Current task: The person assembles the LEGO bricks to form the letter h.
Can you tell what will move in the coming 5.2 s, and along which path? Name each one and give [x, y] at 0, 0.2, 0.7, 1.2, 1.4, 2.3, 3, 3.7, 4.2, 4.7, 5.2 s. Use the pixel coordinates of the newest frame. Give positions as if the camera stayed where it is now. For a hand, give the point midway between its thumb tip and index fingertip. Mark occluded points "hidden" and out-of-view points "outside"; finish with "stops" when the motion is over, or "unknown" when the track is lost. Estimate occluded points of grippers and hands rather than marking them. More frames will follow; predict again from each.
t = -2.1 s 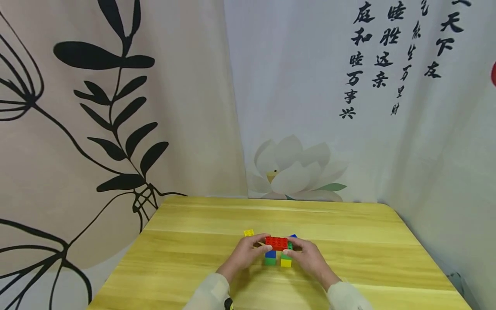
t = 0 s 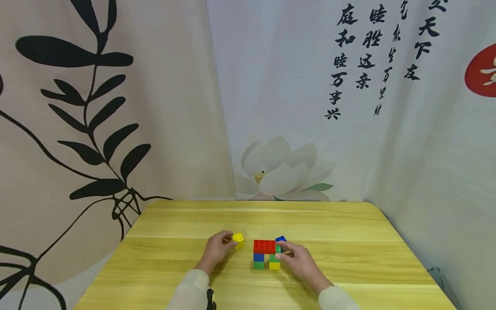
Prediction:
yellow square LEGO brick: [238, 239] [238, 241] [235, 234] [233, 228] [236, 224] [252, 226] [258, 236] [259, 239] stops
left hand: [231, 239] [231, 239] [228, 233] [226, 225] [228, 222] [245, 225] [252, 234] [253, 236] stops

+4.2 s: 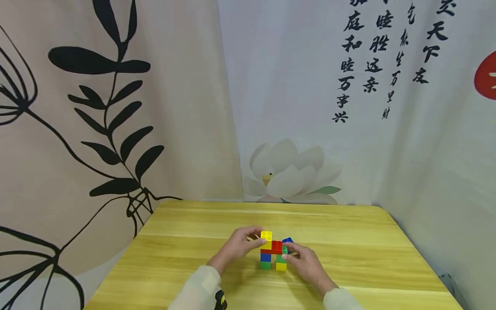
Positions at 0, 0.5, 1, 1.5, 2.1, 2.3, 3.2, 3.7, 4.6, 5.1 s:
blue square LEGO brick: [288, 241] [288, 241] [288, 241] [288, 241] [287, 248] [294, 248] [298, 236] [286, 243] stops
right hand: [277, 249] [277, 248] [286, 246] [289, 241] [285, 247] [291, 243] [293, 232] [279, 238] stops

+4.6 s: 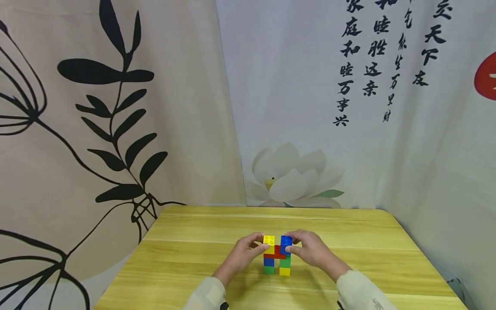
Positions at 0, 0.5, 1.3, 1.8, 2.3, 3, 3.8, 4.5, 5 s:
blue square LEGO brick: [286, 245] [286, 245] [286, 246] [286, 245] [286, 245] [285, 245] [269, 233] stops
right hand: [279, 243] [279, 244] [276, 243] [276, 244] [277, 242] [277, 242] [262, 231] [262, 232] [279, 244]

